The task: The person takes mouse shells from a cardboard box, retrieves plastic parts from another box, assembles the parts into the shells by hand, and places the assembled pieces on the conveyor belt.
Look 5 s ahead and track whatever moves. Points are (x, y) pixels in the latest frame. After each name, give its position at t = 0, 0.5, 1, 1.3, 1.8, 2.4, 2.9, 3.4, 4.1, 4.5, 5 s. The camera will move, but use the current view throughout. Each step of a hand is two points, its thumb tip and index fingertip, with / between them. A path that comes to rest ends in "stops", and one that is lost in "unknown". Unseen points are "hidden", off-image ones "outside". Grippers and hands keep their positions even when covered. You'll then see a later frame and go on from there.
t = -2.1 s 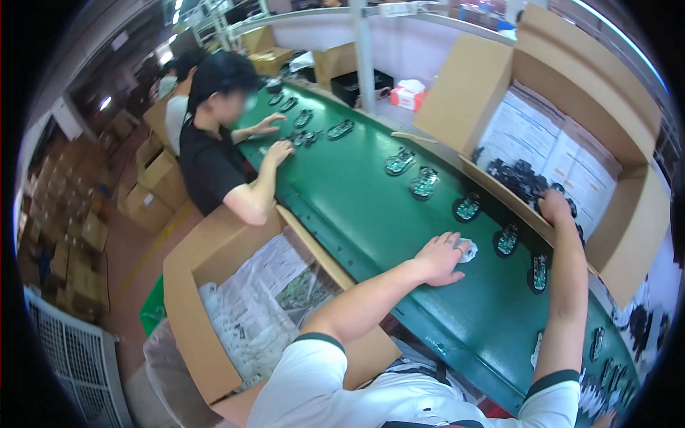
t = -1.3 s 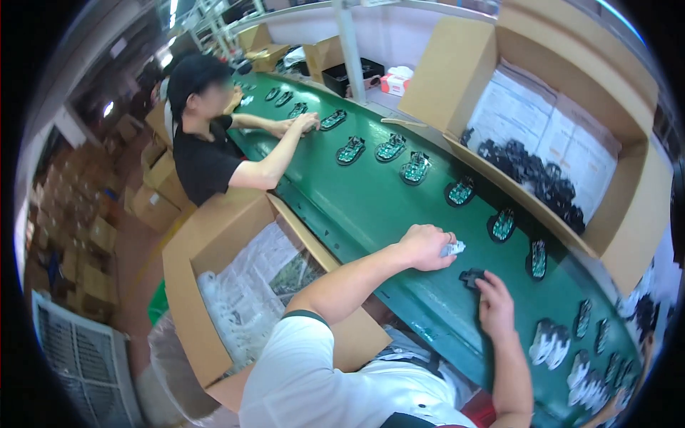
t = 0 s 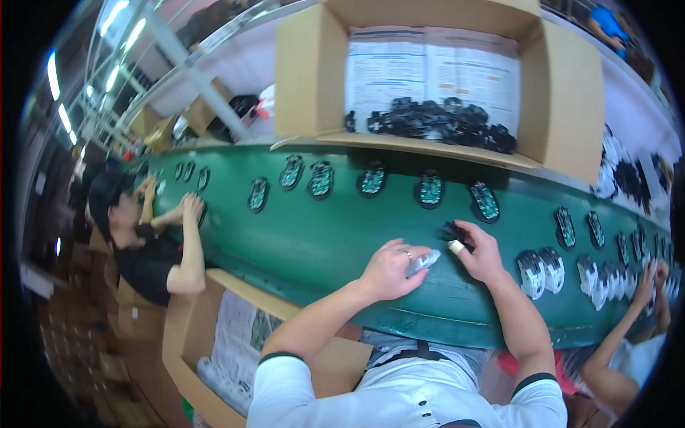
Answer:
white mouse shell: (423, 262) (375, 217) (410, 241) (412, 240) (417, 271) (409, 271) (392, 274) (409, 253) (400, 267) (413, 259) (395, 267)
black plastic button part: (456, 233) (456, 255) (452, 233) (454, 234) (432, 247) (427, 250) (410, 258) (432, 250) (421, 261) (418, 266) (408, 273)
left hand: (423, 268)/(424, 254) (377, 223)/(370, 218) (411, 250)/(406, 218) (418, 249)/(403, 213) (424, 269)/(419, 230) (415, 260)/(415, 233) (409, 248)/(405, 229) (401, 249)/(402, 223) (405, 266)/(409, 255) (411, 269)/(422, 245) (404, 270)/(399, 258)
right hand: (451, 247)/(457, 222) (466, 260)/(457, 240) (458, 240)/(448, 220) (464, 242)/(452, 218) (444, 256)/(427, 229) (434, 264)/(420, 231) (409, 274)/(404, 244) (414, 266)/(418, 246) (410, 272)/(402, 263) (413, 274)/(416, 251) (402, 284)/(402, 259)

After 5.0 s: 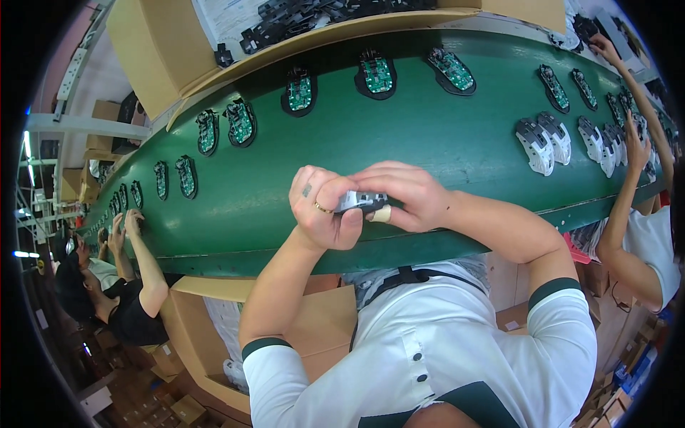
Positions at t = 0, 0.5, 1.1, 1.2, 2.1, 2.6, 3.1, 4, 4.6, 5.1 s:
white mouse shell: (351, 200) (340, 201) (349, 185) (345, 184) (344, 173) (352, 146) (336, 183) (503, 141) stops
black plastic button part: (371, 201) (360, 206) (358, 177) (352, 177) (347, 150) (360, 125) (349, 181) (501, 121) stops
left hand: (363, 204)/(352, 187) (346, 200)/(339, 196) (334, 171)/(342, 167) (336, 177)/(342, 166) (343, 186)/(326, 146) (348, 209)/(344, 206) (336, 187)/(334, 172) (339, 192)/(336, 169) (358, 210)/(349, 184) (280, 373)/(275, 381)
right hand: (371, 214)/(357, 184) (360, 221)/(348, 197) (354, 201)/(352, 171) (354, 196)/(353, 169) (352, 189)/(349, 151) (354, 160)/(356, 130) (353, 190)/(341, 174) (388, 211)/(399, 197) (405, 183)/(407, 184) (421, 165)/(420, 165)

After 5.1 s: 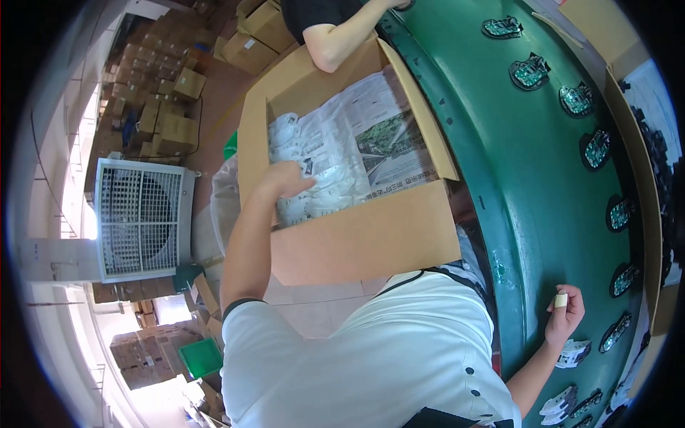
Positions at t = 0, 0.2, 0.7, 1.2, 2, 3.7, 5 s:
bunch of white mouse shells: hidden hidden (325, 185) (339, 161) (454, 45) (477, 67) (477, 67)
bunch of white mouse shells: hidden hidden hidden hidden hidden (288, 128) (440, 88)
left hand: (314, 182)/(297, 177) (292, 168)/(265, 145) (333, 208)/(345, 189) (353, 184)/(352, 170) (483, 68)/(476, 49) (295, 139)/(289, 111) (442, 117)/(454, 68)
right hand: (560, 294)/(558, 291) (562, 296)/(560, 290) (566, 291)/(564, 282) (561, 285)/(557, 278) (562, 276)/(560, 268) (574, 282)/(569, 269) (571, 277)/(562, 253)

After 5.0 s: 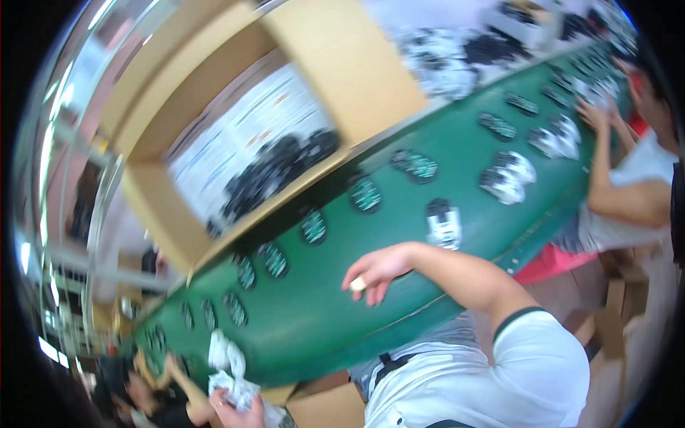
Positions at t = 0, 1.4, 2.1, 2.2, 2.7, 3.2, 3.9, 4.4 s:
bunch of white mouse shells: (236, 391) (251, 333) stops
white mouse shell: hidden (275, 320) (338, 293) (338, 293) (307, 293) (295, 302) (317, 309) (327, 316)
black plastic button part: hidden hidden (289, 167) (276, 150) (361, 277) (366, 286) (337, 293) (340, 300)
left hand: (251, 396)/(222, 384) (296, 328)/(276, 314) (341, 302)/(331, 282) (342, 303)/(332, 282) (320, 297)/(305, 286) (307, 303)/(290, 287) (329, 316)/(315, 295) (343, 324)/(329, 301)
right hand: (352, 287)/(346, 288) (386, 278)/(377, 276) (293, 170)/(296, 165) (287, 156)/(288, 151) (361, 253)/(351, 245) (376, 294)/(362, 273) (347, 307)/(337, 286) (343, 310)/(331, 285)

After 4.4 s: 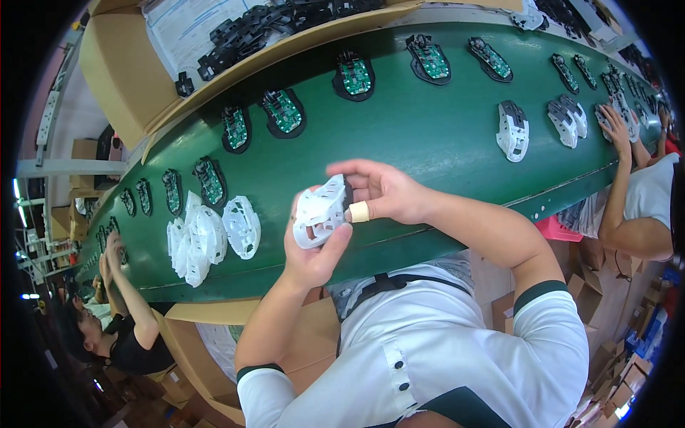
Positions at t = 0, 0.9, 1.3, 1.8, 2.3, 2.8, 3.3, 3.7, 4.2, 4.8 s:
white mouse shell: (320, 213) (333, 261) (330, 214) (321, 217) (311, 216) (322, 196) (377, 182) (415, 172) stops
black plastic button part: (346, 193) (353, 227) (337, 211) (326, 214) (317, 216) (322, 185) (352, 172) (376, 162) (404, 150) (404, 150)
white mouse shell: (241, 227) (241, 227) (241, 227) (241, 227) (241, 227) (241, 227) (241, 227) (241, 227) (241, 227) (241, 200)
left hand: (346, 228)/(327, 192) (341, 259)/(311, 228) (313, 226)/(298, 192) (298, 224)/(303, 207) (287, 218)/(299, 212) (319, 220)/(302, 189) (341, 242)/(339, 214) (342, 243)/(340, 213) (287, 218)/(276, 189) (257, 215)/(233, 177)
right hand: (348, 207)/(330, 170) (336, 254)/(315, 236) (334, 228)/(312, 176) (326, 220)/(311, 202) (316, 222)/(311, 209) (327, 185)/(318, 170) (360, 144)/(366, 127) (366, 150)/(376, 149) (319, 205)/(328, 202) (338, 172)/(345, 170)

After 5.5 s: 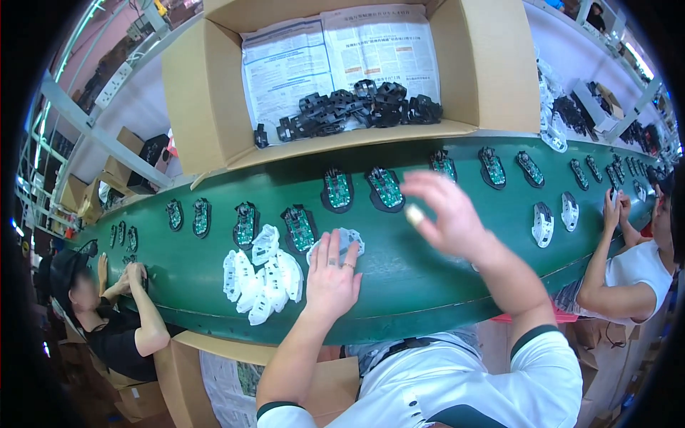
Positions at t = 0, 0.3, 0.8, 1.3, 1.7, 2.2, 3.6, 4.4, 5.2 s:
white mouse shell: (338, 246) (337, 239) (339, 243) (340, 245) (358, 269) (354, 268) (360, 277) (350, 297) (341, 292)
black plastic button part: hidden hidden hidden (381, 98) (387, 246) (374, 278) (378, 272) (377, 282) (365, 283)
left hand: (358, 275)/(354, 243) (348, 261)/(348, 229) (353, 262)/(350, 233) (351, 260)/(347, 228) (361, 283)/(355, 251) (358, 284)/(349, 250) (373, 293)/(359, 257) (333, 275)/(344, 255) (337, 304)/(345, 255)
right hand: (411, 211)/(406, 189) (385, 121)/(384, 112) (381, 123)/(382, 117) (381, 94)/(380, 90) (396, 242)/(388, 229) (384, 282)/(373, 256) (380, 293)/(374, 254) (368, 301)/(363, 285) (355, 308)/(346, 281)

